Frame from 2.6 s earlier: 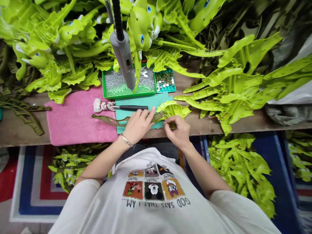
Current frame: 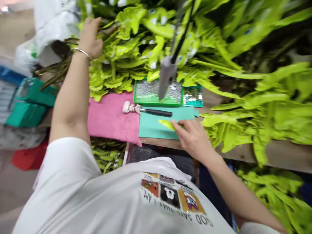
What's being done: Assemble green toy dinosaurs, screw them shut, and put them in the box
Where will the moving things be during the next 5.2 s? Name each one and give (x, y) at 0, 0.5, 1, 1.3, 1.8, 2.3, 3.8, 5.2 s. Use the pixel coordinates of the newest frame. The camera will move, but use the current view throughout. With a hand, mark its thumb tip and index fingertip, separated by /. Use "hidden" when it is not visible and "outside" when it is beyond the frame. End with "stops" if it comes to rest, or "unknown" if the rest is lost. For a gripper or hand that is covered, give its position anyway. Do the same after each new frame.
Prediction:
olive plastic spine strip: (105, 29) (89, 42) stops
olive plastic spine strip: hidden (66, 106) (73, 106) (141, 123) (151, 126) (150, 126) (73, 19) hidden
lime dinosaur shell half: (205, 128) (181, 128) (179, 127) (179, 127) (183, 124) (184, 123) (122, 16) hidden
olive plastic spine strip: (73, 99) (73, 99) (73, 99) (73, 99) (73, 99) (73, 99) hidden (100, 127)
lime dinosaur shell half: hidden hidden hidden (245, 116) (245, 116) (245, 116) (247, 110) (176, 123)
left hand: (99, 43)/(100, 24) (78, 111)/(81, 109) (84, 112)/(81, 110) (154, 129)/(153, 116) (172, 133)/(178, 123) (172, 130)/(178, 121) (106, 29)/(100, 7) (91, 133)/(81, 124)
right hand: (180, 130)/(171, 121) (159, 134)/(155, 125) (191, 128)/(190, 120) (187, 128)/(184, 126) (182, 130)/(180, 125) (182, 130)/(178, 124) (234, 115)/(224, 103) (188, 129)/(189, 119)

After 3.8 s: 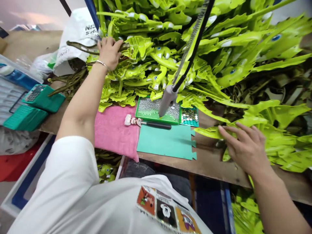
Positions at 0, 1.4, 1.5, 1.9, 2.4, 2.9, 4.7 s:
olive plastic spine strip: (97, 47) hidden hidden hidden (106, 56) stops
olive plastic spine strip: hidden (103, 139) (132, 142) (149, 140) (147, 140) (147, 141) (99, 89)
lime dinosaur shell half: (239, 135) (175, 140) (175, 140) (177, 138) (177, 138) (178, 137) (115, 93)
lime dinosaur shell half: hidden hidden hidden hidden (243, 149) (243, 149) (259, 136)
left hand: (121, 56)/(119, 41) (92, 143)/(85, 133) (118, 141)/(113, 132) (147, 144)/(136, 130) (160, 146)/(165, 138) (164, 147)/(167, 136) (103, 94)/(99, 82)
right hand: (228, 138)/(218, 126) (186, 148)/(187, 137) (181, 147)/(182, 136) (174, 143)/(172, 136) (174, 144)/(176, 136) (176, 145)/(172, 139) (243, 132)/(237, 126)

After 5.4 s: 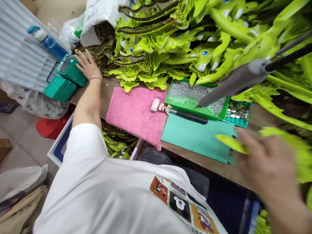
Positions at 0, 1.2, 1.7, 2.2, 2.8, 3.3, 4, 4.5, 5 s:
olive plastic spine strip: hidden (174, 125) (181, 130) (179, 133) (175, 133) (176, 135) (175, 134) (174, 134) (176, 132)
lime dinosaur shell half: (278, 146) (232, 149) (229, 145) (235, 145) (235, 145) (232, 144) (233, 144) (234, 148) (234, 149)
left hand: (93, 66)/(87, 54) (160, 125)/(171, 119) (194, 135)/(204, 127) (196, 145)/(205, 138) (196, 144)/(206, 136) (193, 146)/(202, 138) (207, 160)/(213, 137) (188, 147)/(201, 138) (189, 143)/(200, 136)
right hand: (234, 150)/(228, 132) (244, 157)/(242, 145) (235, 149)/(240, 136) (233, 148)/(234, 136) (230, 149)/(226, 138) (229, 149)/(224, 138) (213, 152)/(212, 143) (256, 149)/(262, 138) (239, 115)/(236, 109)

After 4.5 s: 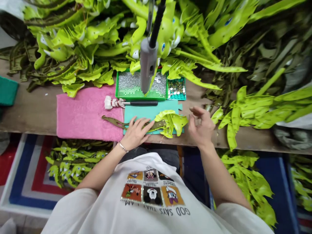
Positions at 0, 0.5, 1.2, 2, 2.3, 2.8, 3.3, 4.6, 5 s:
olive plastic spine strip: (133, 125) (134, 123) (135, 122) (134, 120) (133, 122) (131, 124) (129, 125) (128, 125) (126, 125)
lime dinosaur shell half: (168, 122) (170, 122) (167, 121) (168, 121) (166, 121) (163, 121) stops
small LED light module: hidden hidden hidden hidden hidden hidden (156, 141) (166, 132) (164, 132)
left hand: (148, 133)/(154, 121) (148, 129)/(154, 120) (149, 127)/(154, 119) (149, 127)/(154, 119) (149, 127)/(155, 119) (148, 128)/(154, 121) (143, 129)/(149, 120) (156, 128)/(161, 124) (157, 130)/(158, 124)
right hand: (190, 116)/(191, 107) (179, 92)/(176, 88) (168, 130)/(171, 122) (171, 97)/(168, 92) (171, 118)/(175, 110) (168, 128)/(169, 123) (156, 139)/(153, 140) (162, 130)/(162, 129) (163, 130)/(163, 129)

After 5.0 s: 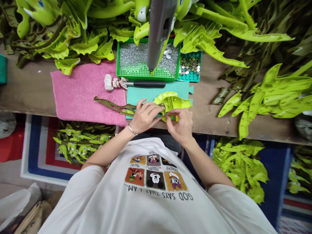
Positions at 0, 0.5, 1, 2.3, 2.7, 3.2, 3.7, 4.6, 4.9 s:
small LED light module: (170, 118) (173, 118) (175, 121) (168, 118) (166, 119) (165, 118) (166, 118) (168, 116) (168, 116)
left hand: (162, 116)/(163, 109) (159, 119)/(168, 115) (159, 120)/(168, 118) (157, 125)/(165, 122) (156, 125)/(163, 121) (157, 125)/(164, 120) (157, 124)/(164, 120) (164, 127)/(164, 118) (162, 126)/(165, 119)
right hand: (168, 116)/(169, 115) (168, 117)/(170, 114) (171, 122)/(172, 119) (173, 120)/(177, 120) (169, 119)/(175, 120) (169, 120)/(175, 120) (169, 120)/(176, 120) (180, 102)/(183, 102) (186, 30)/(178, 16)

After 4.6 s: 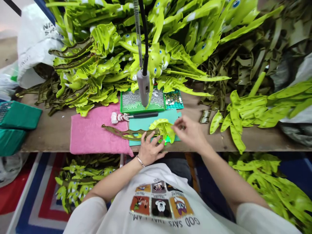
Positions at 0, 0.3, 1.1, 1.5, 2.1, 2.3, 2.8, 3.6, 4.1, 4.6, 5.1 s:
lime dinosaur shell half with blue eye: hidden hidden hidden (168, 128) (156, 131) (157, 131) (160, 132) (162, 131) (162, 132) (162, 131) (162, 126)
left hand: (166, 151)/(164, 142) (164, 149)/(165, 142) (164, 151)/(167, 143) (165, 153)/(167, 146) (163, 151)/(166, 142) (162, 151)/(166, 143) (153, 152)/(157, 148) (151, 138)/(150, 131) (151, 138)/(150, 131) (150, 138)/(151, 132) (150, 134)/(150, 124)
right hand: (172, 127)/(175, 126) (164, 84)/(158, 78) unknown

